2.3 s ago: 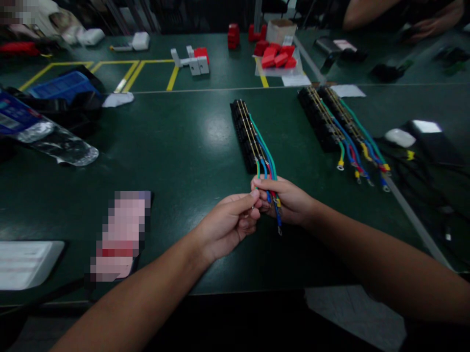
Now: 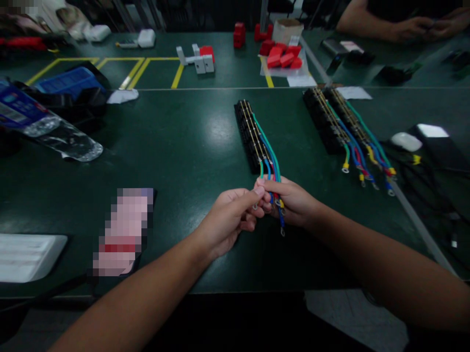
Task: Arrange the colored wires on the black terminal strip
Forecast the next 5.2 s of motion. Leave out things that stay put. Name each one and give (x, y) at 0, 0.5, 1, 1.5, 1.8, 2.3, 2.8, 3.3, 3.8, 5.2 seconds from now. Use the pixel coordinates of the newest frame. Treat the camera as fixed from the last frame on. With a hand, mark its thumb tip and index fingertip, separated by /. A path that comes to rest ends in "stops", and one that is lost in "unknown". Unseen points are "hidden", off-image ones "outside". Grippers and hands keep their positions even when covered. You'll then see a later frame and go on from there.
left hand: (265, 189)/(267, 203) (264, 195)/(266, 204) (266, 193)/(261, 207) (265, 193)/(260, 206) (264, 192)/(261, 206) (265, 194)/(263, 201) (265, 193)/(263, 203) (268, 195)/(255, 205) (261, 201)/(252, 208) (258, 200)/(252, 204)

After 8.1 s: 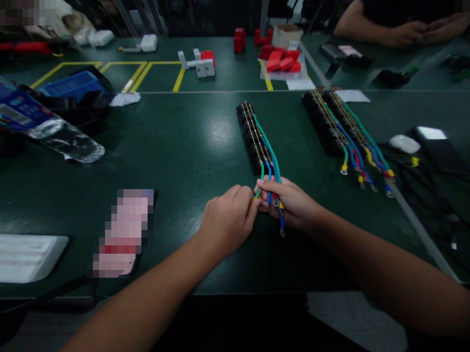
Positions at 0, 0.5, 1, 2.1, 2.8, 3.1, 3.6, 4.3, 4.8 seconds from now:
left hand: (257, 202)/(250, 207) (258, 202)/(250, 207) (258, 200)/(252, 208) (264, 198)/(268, 206) (265, 197)/(263, 208) stops

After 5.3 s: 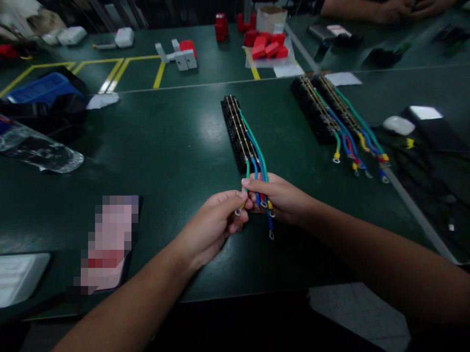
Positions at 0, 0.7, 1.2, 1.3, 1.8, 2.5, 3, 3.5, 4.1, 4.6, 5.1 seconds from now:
black terminal strip with colored wires: (242, 146) (243, 146) (243, 146) (243, 146) (242, 145) (241, 144) (241, 145) (242, 145) (242, 143) (255, 143) (255, 141)
left hand: (249, 193)/(253, 205) (249, 193)/(253, 205) (249, 192)/(253, 206) (249, 192)/(254, 206) (250, 192)/(254, 206) (250, 194)/(253, 206) (253, 192)/(250, 206) (250, 198)/(250, 200) (241, 196)/(249, 199) (229, 192)/(236, 193) (236, 190)/(236, 196)
right hand: (238, 183)/(247, 194) (238, 182)/(246, 194) (238, 182)/(246, 195) (239, 182)/(246, 195) (239, 184)/(247, 195) (240, 183)/(250, 192) (240, 182)/(249, 190) (241, 177)/(251, 188) (247, 174)/(250, 182) (249, 178)/(251, 187) (244, 180)/(248, 185)

